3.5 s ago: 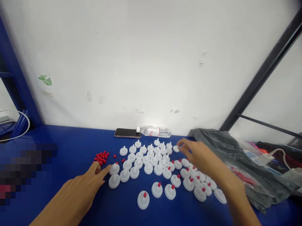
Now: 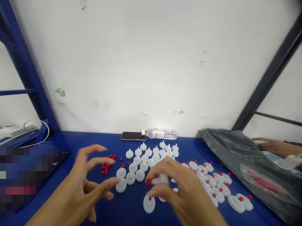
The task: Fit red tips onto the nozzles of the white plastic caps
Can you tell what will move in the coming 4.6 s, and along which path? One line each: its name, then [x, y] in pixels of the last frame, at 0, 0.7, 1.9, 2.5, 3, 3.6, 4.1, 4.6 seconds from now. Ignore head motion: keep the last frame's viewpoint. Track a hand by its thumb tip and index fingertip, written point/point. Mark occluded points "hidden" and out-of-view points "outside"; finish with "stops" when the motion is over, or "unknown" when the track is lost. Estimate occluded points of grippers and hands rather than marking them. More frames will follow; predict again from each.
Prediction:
white plastic nozzle cap: [160, 180] [166, 175] [165, 182] stops
white plastic nozzle cap: hidden hidden [163, 170] [149, 178] [139, 189] [138, 185] [138, 177] [127, 206]
small red tip: [149, 181] [167, 173] [167, 178] stops
small red tip: hidden hidden hidden [111, 169] [135, 187] [133, 184] [128, 180] [112, 218]
left hand: [119, 173]/[101, 148] [101, 173]/[103, 168] unknown
right hand: [141, 186]/[145, 184] [166, 177]/[163, 177] [170, 168]/[163, 169] [153, 176]/[149, 166] [142, 187]/[133, 172] [143, 183]/[126, 172] [141, 186]/[135, 167] [122, 224]/[118, 195]

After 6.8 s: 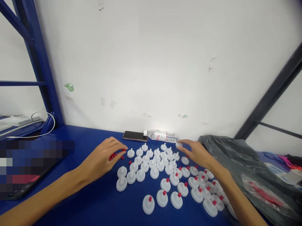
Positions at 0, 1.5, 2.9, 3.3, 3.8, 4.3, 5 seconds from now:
white plastic nozzle cap: [179, 145] [141, 169] [188, 146] [187, 155] hidden hidden hidden
white plastic nozzle cap: hidden [176, 157] [176, 157] [176, 157] [176, 157] [175, 147] [168, 152]
small red tip: [125, 150] [132, 167] [189, 142] hidden hidden hidden hidden
left hand: [123, 153]/[127, 151] [132, 170]/[138, 167] [130, 162]/[136, 162] [132, 165]/[134, 172] [130, 161]/[133, 167] [131, 166]/[131, 172] [133, 172]/[133, 175]
right hand: [178, 147]/[176, 144] [141, 178]/[138, 164] [187, 145]/[187, 146] [185, 150]/[186, 149] [177, 153]/[178, 156] [177, 145]/[175, 146] [165, 154]/[163, 152]

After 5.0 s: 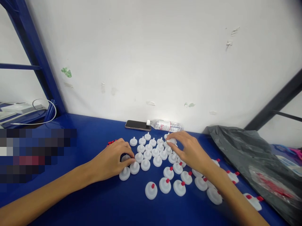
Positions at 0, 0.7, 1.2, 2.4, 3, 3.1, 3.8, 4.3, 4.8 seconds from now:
white plastic nozzle cap: [172, 141] [170, 145] [163, 150] [159, 154] [151, 163] [151, 165] [145, 169] [185, 136] [182, 145]
small red tip: hidden hidden hidden hidden [140, 163] [140, 164] [166, 145] [179, 135] [183, 142]
left hand: [136, 160]/[135, 162] [133, 159]/[134, 162] [132, 160]/[135, 160] [134, 156]/[134, 158] [141, 164]/[144, 163] [142, 165]/[144, 161] [130, 167]/[135, 177] [111, 128]/[116, 133] [127, 147]/[127, 145]
right hand: [169, 143]/[166, 141] [168, 145]/[165, 144] [161, 153]/[159, 147] [158, 159]/[156, 150] [144, 178]/[146, 163] [145, 176]/[145, 162] [139, 183]/[139, 167] [180, 134]/[182, 135] [182, 142]/[182, 143]

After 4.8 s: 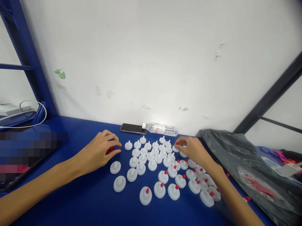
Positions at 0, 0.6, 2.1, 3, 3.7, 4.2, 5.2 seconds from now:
white plastic nozzle cap: hidden hidden [148, 164] [145, 167] [141, 171] [148, 162] [173, 154]
small red tip: hidden hidden [130, 158] [135, 165] [137, 163] [139, 161] hidden
left hand: [122, 151]/[122, 149] [120, 151]/[123, 155] [132, 156]/[135, 157] [135, 165]/[135, 168] [129, 170]/[128, 182] [126, 160]/[128, 169] [110, 153]/[109, 157]
right hand: [176, 145]/[177, 146] [183, 135]/[177, 132] [140, 173]/[145, 167] [137, 176]/[141, 169] [139, 180]/[140, 165] [146, 167]/[139, 159] [171, 153]/[173, 156]

